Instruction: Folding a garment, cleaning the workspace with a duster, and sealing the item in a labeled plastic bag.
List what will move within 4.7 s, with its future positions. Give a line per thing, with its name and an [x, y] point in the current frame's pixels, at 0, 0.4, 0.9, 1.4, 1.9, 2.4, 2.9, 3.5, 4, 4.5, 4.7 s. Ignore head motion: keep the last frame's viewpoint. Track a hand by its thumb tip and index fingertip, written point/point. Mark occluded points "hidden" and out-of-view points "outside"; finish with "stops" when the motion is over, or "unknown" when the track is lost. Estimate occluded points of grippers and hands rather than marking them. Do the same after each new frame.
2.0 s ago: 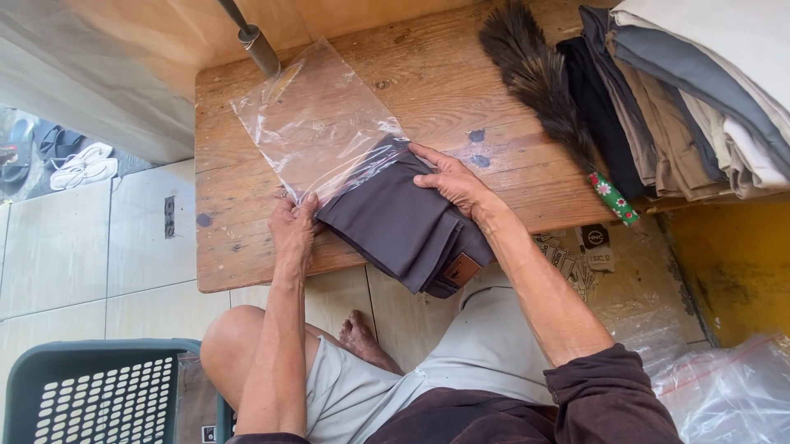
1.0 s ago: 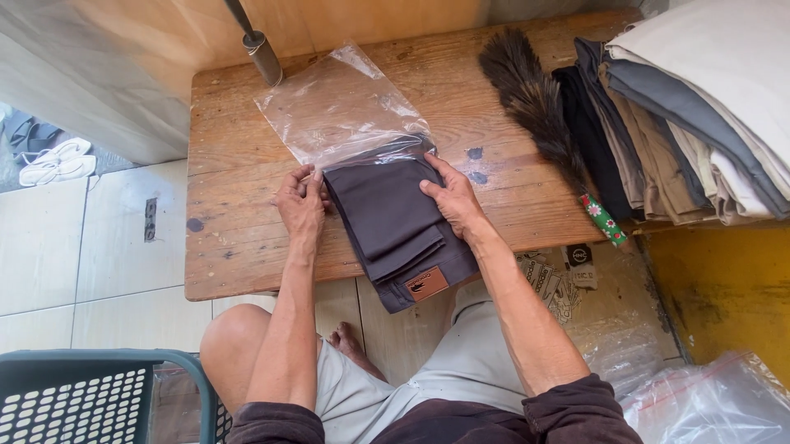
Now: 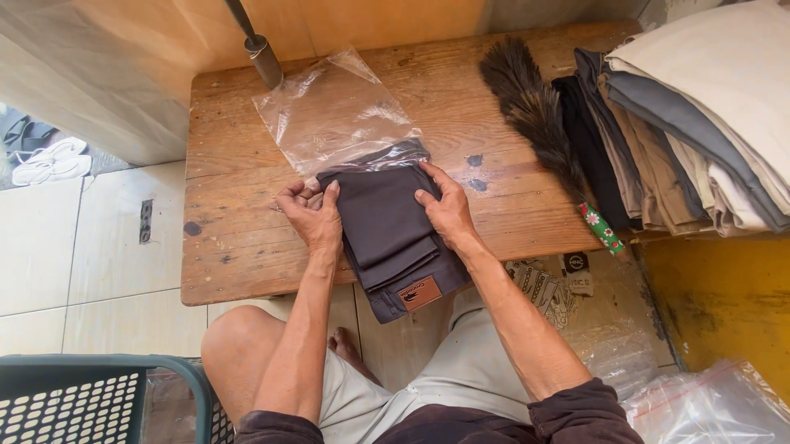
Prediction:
folded dark gray trousers: [394, 229] [395, 230] [390, 229] [391, 225] [402, 221] [409, 223] [422, 224] [398, 205] [412, 215] [374, 179] [363, 172]
clear plastic zip bag: [339, 116] [341, 119] [339, 127] [338, 131] [332, 135] [317, 164] [314, 180] [315, 169] [350, 171] [350, 161] [345, 157]
left hand: [333, 181]/[301, 183] [329, 181]/[306, 180] [324, 182]/[323, 194] [346, 192]/[335, 190] [359, 192]/[352, 196] [377, 218]/[369, 237] [417, 189]/[398, 174] [400, 180]/[400, 178] [434, 200]/[437, 198] [430, 194]/[434, 190] [427, 190]/[431, 186]
right hand: [421, 193]/[421, 162] [423, 192]/[423, 165] [422, 192]/[440, 167] [422, 197]/[434, 192] [454, 249]/[446, 237] [443, 257]/[455, 244] [467, 252]/[473, 234] [429, 231]/[434, 213] [443, 240]/[448, 224] [421, 215]/[416, 200] [436, 203]/[420, 189]

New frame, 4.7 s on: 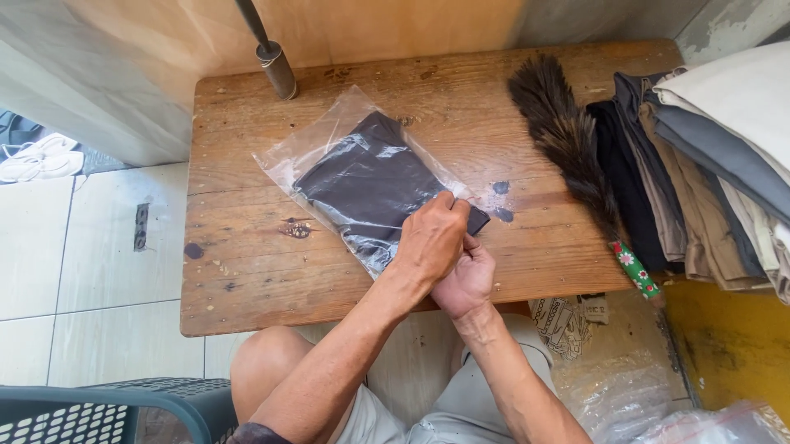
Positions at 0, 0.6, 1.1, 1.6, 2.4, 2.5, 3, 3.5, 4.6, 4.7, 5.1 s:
folded dark gray trousers: [383, 197] [360, 178] [387, 201] [383, 201] [397, 215] stops
clear plastic zip bag: [365, 184] [360, 180] [391, 208] [389, 210] [403, 224] stops
left hand: [455, 224]/[459, 220] [460, 231]/[462, 230] [416, 198]/[405, 171] [397, 234]/[369, 183] [406, 214]/[389, 164] [404, 217]/[388, 165] [402, 223]/[383, 166] [408, 259]/[378, 166] [417, 232]/[362, 156] [416, 232]/[354, 155] [408, 247]/[356, 157]
right hand: [460, 235]/[443, 219] [446, 214]/[429, 204] [495, 262]/[513, 243] [426, 233]/[441, 196] [378, 188]/[382, 152] [375, 190]/[379, 152] [376, 188]/[381, 154] [391, 179]/[400, 146] [374, 168]/[395, 133] stops

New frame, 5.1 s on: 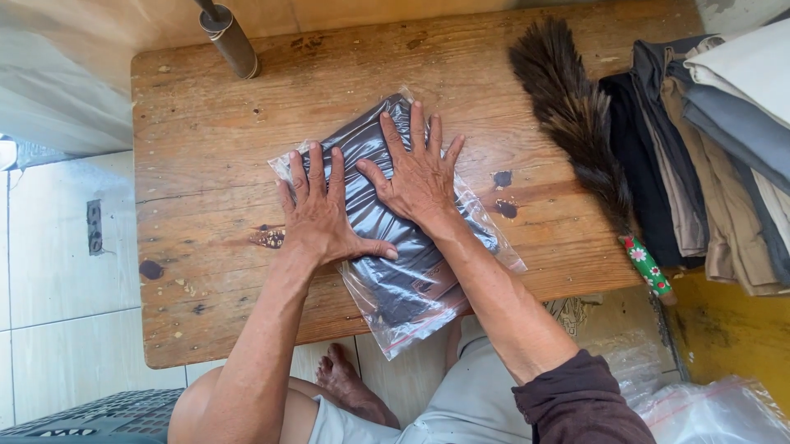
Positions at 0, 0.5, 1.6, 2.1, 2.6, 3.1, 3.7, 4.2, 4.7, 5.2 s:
folded dark gray trousers: [388, 215] [388, 210] [386, 209] [382, 211] [374, 207] [386, 207] [386, 208] [398, 202] [392, 198] [392, 198]
clear plastic zip bag: [394, 223] [389, 223] [392, 229] [390, 229] [393, 226] [424, 234] [424, 234] [424, 232] [404, 227] [399, 249]
white Crocodile brand tag: hidden hidden hidden hidden hidden hidden hidden [588, 345] [496, 334] [423, 258]
left hand: [403, 255]/[336, 149] [403, 258]/[335, 151] [403, 276]/[331, 186] [420, 228]/[386, 160] [431, 245]/[390, 161] [473, 282]/[443, 210] [476, 288]/[447, 209] [483, 336]/[465, 236] [443, 308]/[431, 311] [462, 329]/[460, 326]
right hand: [357, 162]/[384, 114] [386, 220]/[398, 169] [385, 222]/[397, 175] [401, 226]/[403, 174] [468, 302]/[484, 253] [540, 311]/[547, 311] [527, 304]/[552, 309] [597, 366]/[608, 347] [530, 349]/[538, 341] [444, 292]/[438, 278]

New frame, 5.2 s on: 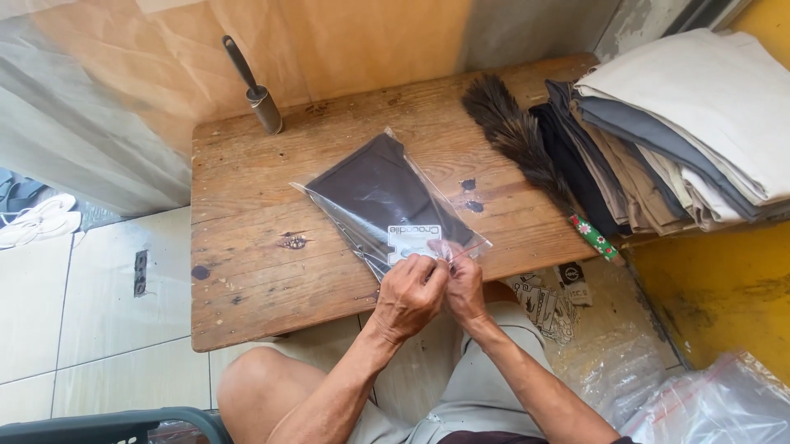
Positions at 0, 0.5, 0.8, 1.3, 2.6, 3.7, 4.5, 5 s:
clear plastic zip bag: [390, 213] [391, 210] [391, 207] [400, 204] [410, 209] [396, 211] stops
white Crocodile brand tag: [415, 244] [376, 203] [372, 199] [370, 189] stops
small black-and-white label card: hidden hidden hidden hidden hidden [475, 282] [462, 281] [403, 218]
left hand: [442, 269]/[441, 270] [445, 264]/[445, 262] [449, 262]/[447, 262] [444, 264]/[442, 263] [450, 305]/[442, 275] [436, 278]/[427, 272] [435, 267]/[437, 258] [449, 262]/[449, 257]
right hand: [431, 259]/[425, 248] [386, 226]/[380, 204] [364, 243]/[361, 214] [394, 261]/[383, 223] [540, 290]/[535, 279] [492, 300]/[485, 279] [475, 300]/[469, 276] [419, 262]/[421, 248]

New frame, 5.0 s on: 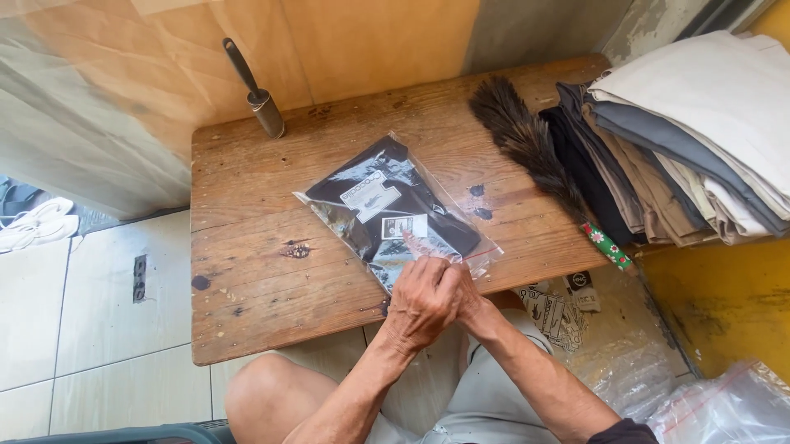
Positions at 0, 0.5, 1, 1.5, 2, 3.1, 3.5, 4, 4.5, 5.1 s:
white Crocodile brand tag: [370, 196] [370, 196] [370, 196] [370, 196] [370, 196] [373, 191] [386, 177] [381, 185] [380, 182] [375, 183]
small black-and-white label card: [404, 227] [393, 220] [392, 219] [391, 218] [389, 218] [393, 214] [399, 202] [392, 209] [385, 205] hidden
left hand: [452, 278]/[452, 273] [457, 279]/[462, 268] [456, 282]/[465, 269] [459, 283]/[465, 276] [458, 286]/[465, 281] [373, 238]/[332, 211] [356, 223]/[340, 180] [397, 212]/[375, 186] [382, 176]/[368, 153] [398, 212]/[367, 158]
right hand: [420, 272]/[423, 258] [385, 253]/[381, 225] [390, 252]/[395, 222] [397, 241]/[395, 224] [403, 230]/[397, 219] [466, 289]/[458, 270] [471, 257]/[464, 246] [384, 192]/[396, 163] [383, 192]/[400, 158] [378, 172]/[388, 148]

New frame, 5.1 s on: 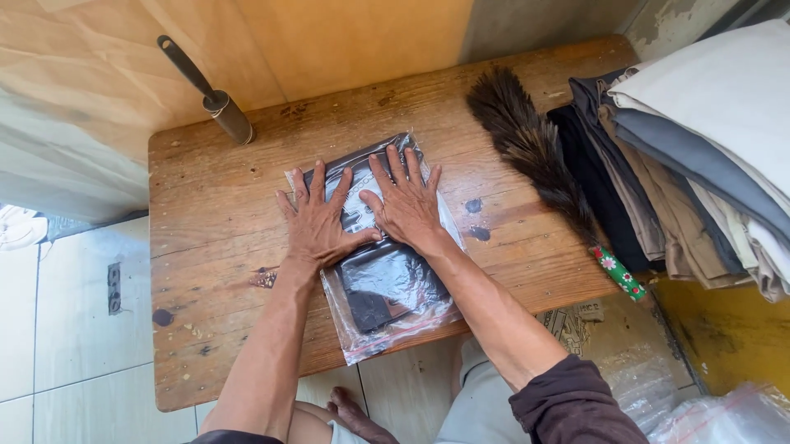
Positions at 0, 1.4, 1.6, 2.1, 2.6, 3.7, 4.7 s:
left hand: [384, 237]/[349, 172] [387, 282]/[345, 193] [387, 280]/[369, 222] [406, 320]/[373, 249] [409, 331]/[379, 252] [443, 327]/[431, 250] [440, 324]/[431, 253]
right hand: [361, 191]/[372, 160] [381, 266]/[394, 212] [382, 266]/[394, 213] [382, 270]/[394, 213] [395, 291]/[407, 241] [459, 266]/[474, 229] [484, 303]/[496, 291]

